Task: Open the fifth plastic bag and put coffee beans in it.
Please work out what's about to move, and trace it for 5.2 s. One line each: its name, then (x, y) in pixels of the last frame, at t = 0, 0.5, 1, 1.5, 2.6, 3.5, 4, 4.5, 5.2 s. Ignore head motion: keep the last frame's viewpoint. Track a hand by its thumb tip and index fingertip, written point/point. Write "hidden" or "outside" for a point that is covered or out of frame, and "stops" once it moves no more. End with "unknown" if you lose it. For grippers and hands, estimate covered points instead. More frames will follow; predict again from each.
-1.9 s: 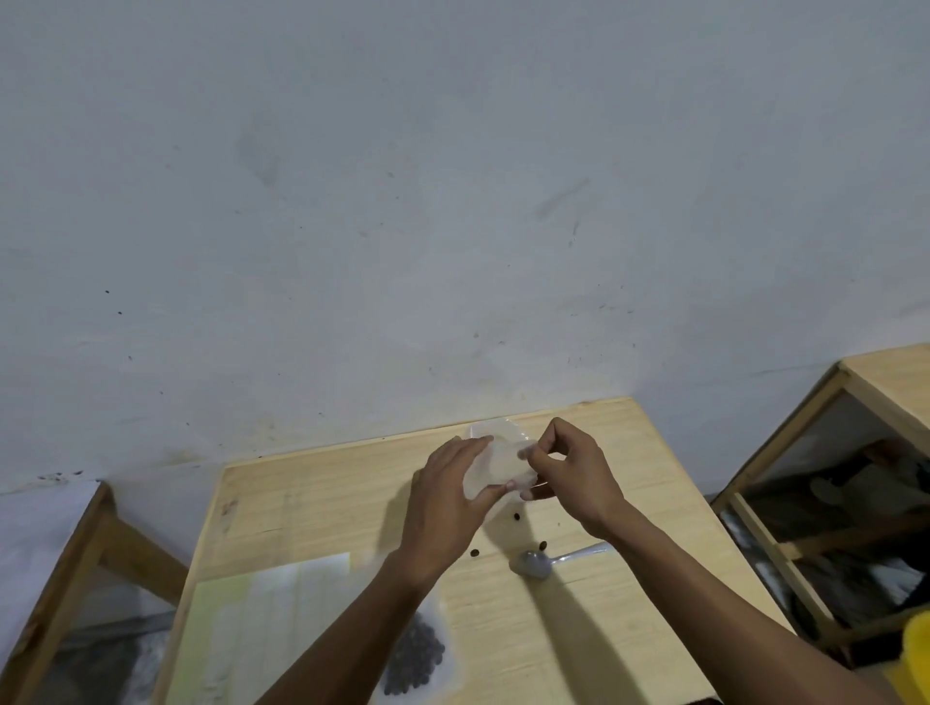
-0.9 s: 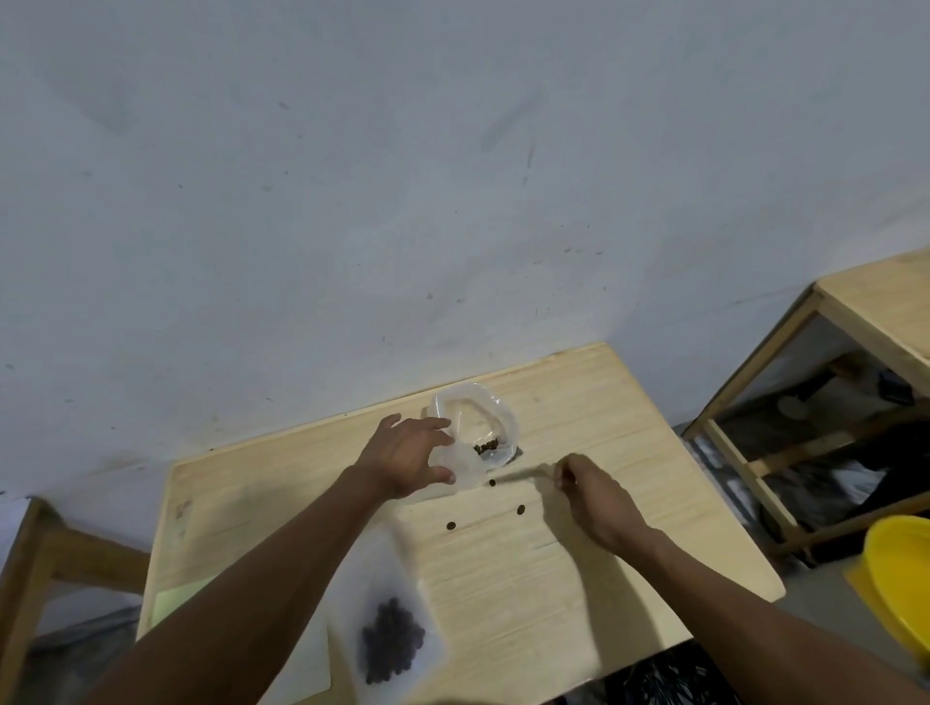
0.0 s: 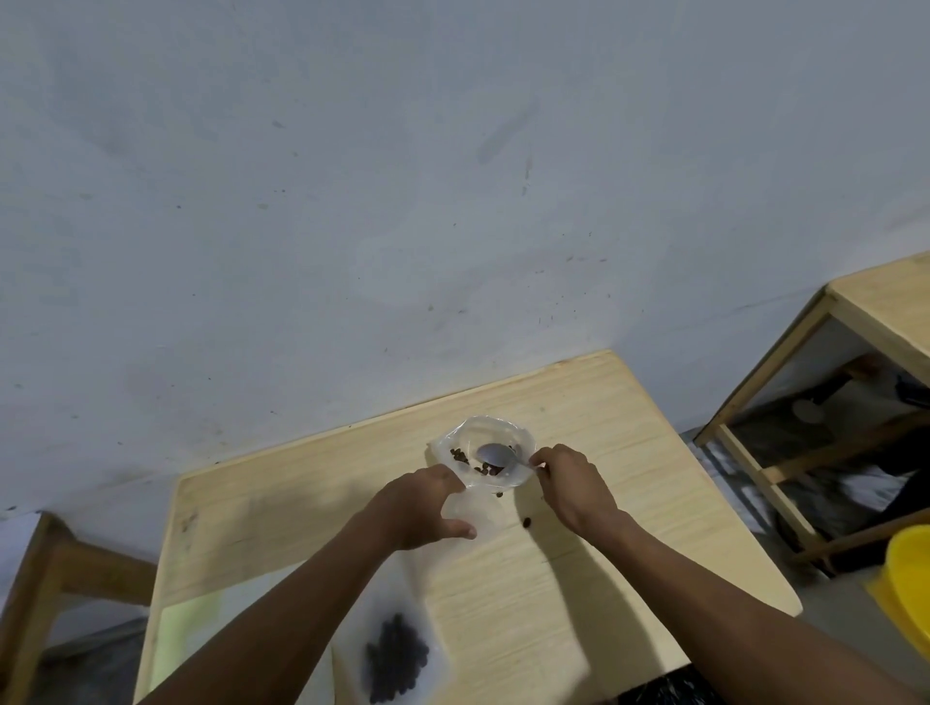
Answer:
metal spoon: (511, 461) (530, 433) (541, 425) (544, 474) (514, 454) (526, 440) (521, 470) (527, 429) (511, 454)
clear zip bag with coffee beans: (465, 520) (472, 508) (479, 524) (479, 505) (474, 513) (476, 518) (471, 493) (476, 487) (463, 508)
left hand: (476, 530)/(461, 485) (483, 517)/(468, 474) (494, 532)/(478, 488) (496, 513)/(474, 473) (503, 484)/(473, 455) (492, 520)/(468, 469) (486, 496)/(466, 459) (490, 497)/(461, 456) (490, 487)/(458, 453)
right hand: (546, 469)/(531, 462) (562, 430)/(550, 422) (575, 434)/(561, 426) (572, 460)/(559, 465) (544, 429)/(530, 436) (568, 444)/(551, 440) (557, 466)/(539, 465) (581, 424)/(565, 419) (546, 432)/(529, 438)

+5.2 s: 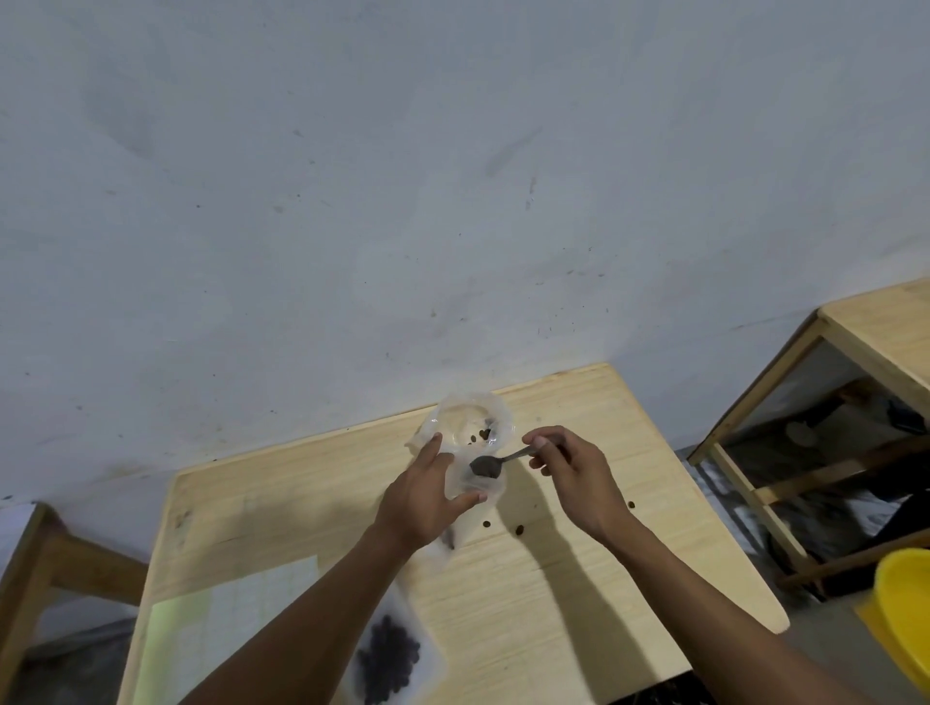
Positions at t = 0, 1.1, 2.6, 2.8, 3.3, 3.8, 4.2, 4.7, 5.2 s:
metal spoon: (507, 458) (510, 457) (511, 471) (518, 454) (494, 462) (516, 446) (519, 452) (518, 442) (553, 468)
clear zip bag with coffee beans: (458, 512) (469, 543) (467, 520) (467, 516) (469, 521) (471, 528) (467, 508) (467, 513) (448, 520)
left hand: (485, 492)/(455, 457) (491, 542)/(463, 500) (491, 493)/(462, 461) (489, 494)/(458, 465) (486, 510)/(461, 465) (491, 509)/(463, 480) (486, 493)/(460, 462) (485, 481)/(450, 454) (462, 499)/(428, 482)
right hand: (542, 439)/(525, 444) (552, 468)/(545, 457) (547, 460)/(529, 463) (565, 442)/(547, 446) (538, 469)/(527, 465) (542, 465)/(547, 452) (571, 458)/(558, 447) (568, 421)/(550, 423) (611, 442)/(603, 445)

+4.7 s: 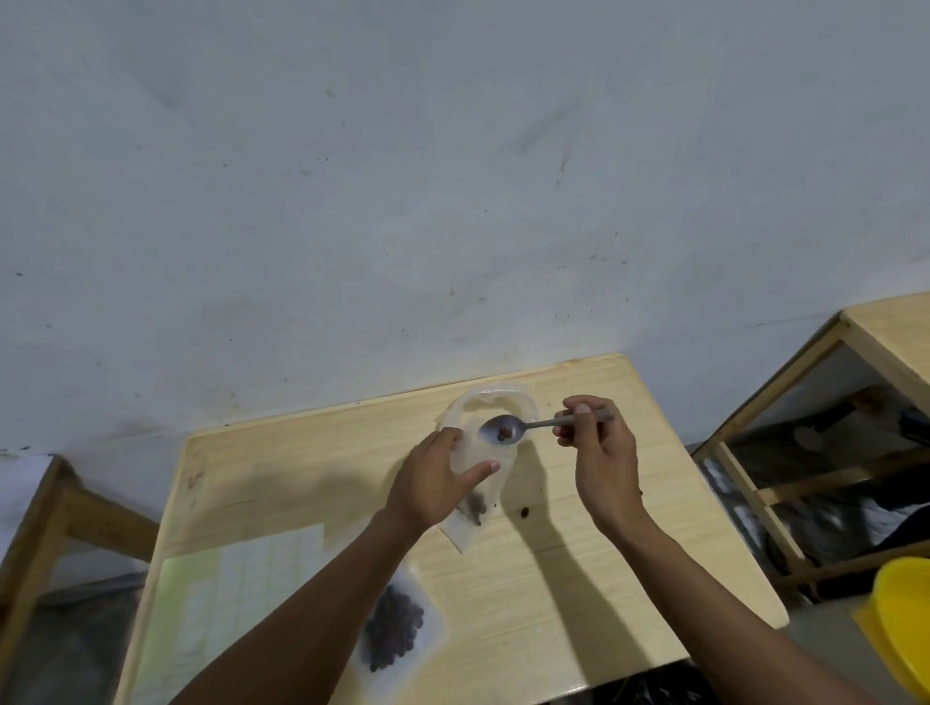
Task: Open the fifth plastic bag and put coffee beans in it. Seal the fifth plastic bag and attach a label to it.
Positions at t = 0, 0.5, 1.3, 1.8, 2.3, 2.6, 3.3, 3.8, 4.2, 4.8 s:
metal spoon: (532, 424) (564, 455) (555, 532) (546, 536) stops
clear zip bag with coffee beans: (475, 491) (457, 495) (450, 504) (465, 502) (427, 514) (407, 518) (284, 579) outside outside outside
small white label: hidden hidden hidden hidden hidden hidden hidden hidden (174, 672) (142, 649)
left hand: (495, 461)/(461, 433) (472, 477)/(439, 458) (459, 473)/(428, 459) (429, 448)/(433, 458) (398, 466)/(402, 481) (384, 477)/(385, 487) (214, 568)/(233, 561) outside outside outside
right hand: (584, 407)/(566, 407) (625, 431)/(616, 433) (596, 488)/(609, 498) (495, 444)/(481, 454) (432, 453)/(445, 477) (405, 478)/(411, 483) (264, 512)/(284, 526) (189, 673)/(194, 665) (165, 695)/(190, 691) (144, 659)/(159, 657)

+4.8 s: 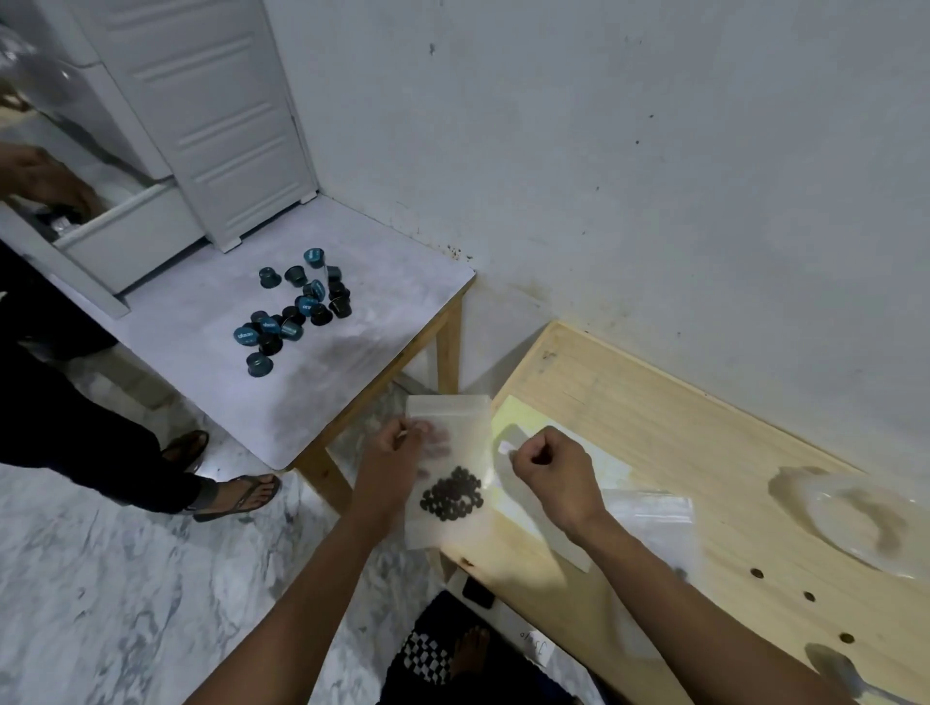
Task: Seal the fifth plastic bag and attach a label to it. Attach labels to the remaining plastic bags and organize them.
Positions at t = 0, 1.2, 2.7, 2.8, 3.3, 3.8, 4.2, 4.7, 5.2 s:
clear zip bag with coffee beans: (448, 471) (626, 464) (613, 392) stops
clear zip bag with coffee beans: (657, 555) (657, 555) (657, 555) (657, 555) (655, 574) (608, 532) (459, 485) (411, 500) (465, 487)
small white label: (507, 448) (633, 434) (623, 372) stops
small white label: hidden hidden hidden hidden hidden hidden hidden (501, 448) (540, 465)
left hand: (423, 421)/(433, 426) (632, 425)/(635, 417) (588, 397)/(583, 379) (593, 414)/(594, 402) (617, 537)/(608, 513) (579, 479)/(582, 487) (429, 444)/(436, 448) (379, 456)/(385, 458) (442, 437)/(448, 445)
right hand: (518, 458)/(528, 466) (656, 434)/(666, 450) (652, 426)/(670, 406) (680, 453)/(692, 430) (695, 542)/(703, 532) (651, 490)/(648, 496) (528, 474)/(521, 471) (494, 472)/(487, 470) (553, 465)/(539, 465)

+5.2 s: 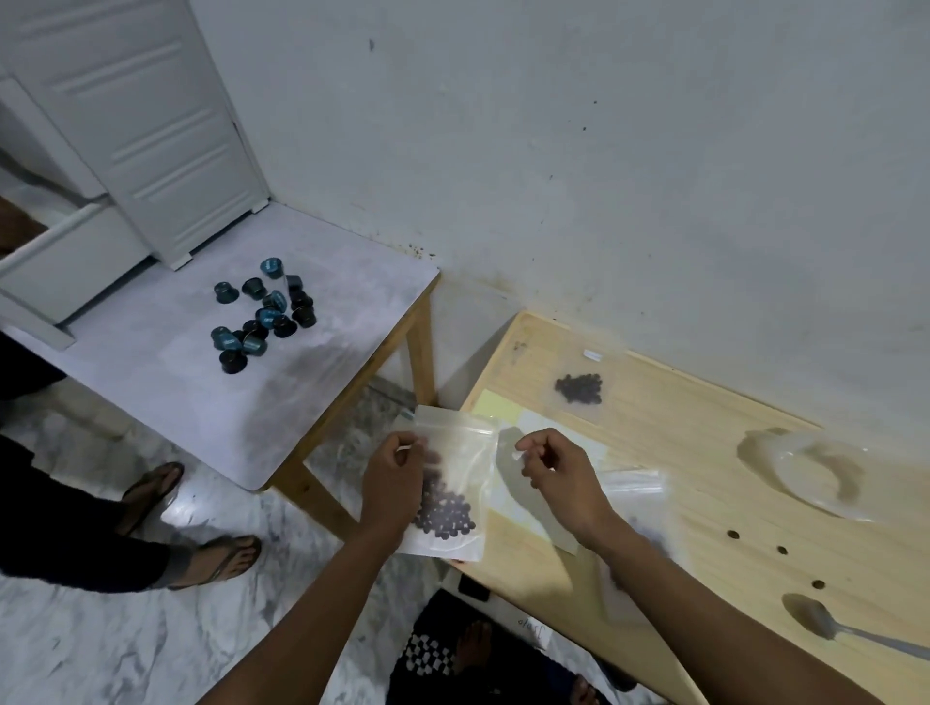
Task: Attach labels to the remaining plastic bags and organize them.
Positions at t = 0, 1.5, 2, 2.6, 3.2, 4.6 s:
clear zip bag with coffee beans: (448, 486) (594, 455) (573, 413) (587, 369) stops
clear zip bag with coffee beans: (641, 533) (641, 533) (641, 533) (641, 533) (641, 533) (387, 491)
small white label: (519, 455) (596, 420) (573, 385) (593, 350) stops
left hand: (420, 438)/(427, 445) (592, 416)/(590, 410) (569, 386)/(547, 364) (567, 383)/(556, 345) (586, 453)/(572, 432) (358, 452)/(368, 453)
right hand: (532, 454)/(519, 455) (612, 418)/(638, 443) (612, 448)/(626, 408) (599, 406)/(621, 376) (677, 461)/(677, 444) (486, 454)/(476, 450)

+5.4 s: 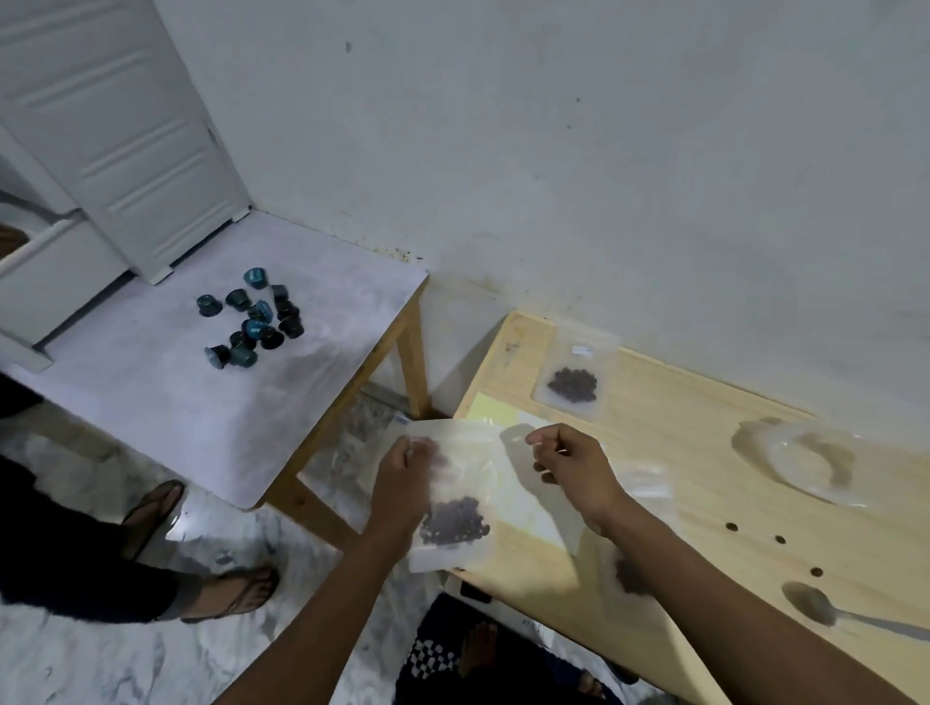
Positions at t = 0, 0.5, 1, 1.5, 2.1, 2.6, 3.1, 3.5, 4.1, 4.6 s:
clear zip bag with coffee beans: (450, 496) (582, 473) (597, 464) (594, 454) (577, 410) (576, 371) stops
clear zip bag with coffee beans: (636, 552) (636, 552) (636, 552) (636, 552) (636, 552) (636, 552) (636, 552) (642, 538) (641, 517) (472, 462)
small white label: (529, 439) (590, 436) (602, 429) (604, 424) (581, 382) (583, 352) stops
left hand: (426, 440)/(438, 459) (570, 404)/(555, 394) (603, 414)/(609, 412) (600, 419)/(587, 391) (558, 410)/(541, 379) (560, 386)/(545, 348) (568, 397)/(556, 377) (610, 499)/(591, 473) (600, 459)/(603, 466) (434, 421)/(440, 428)
right hand: (541, 446)/(529, 446) (601, 438)/(596, 434) (612, 429)/(630, 420) (625, 423)/(621, 434) (615, 436)/(621, 409) (592, 403)/(611, 374) (638, 422)/(650, 398) (676, 498)/(680, 494) (665, 463)/(675, 476) (524, 428)/(519, 439)

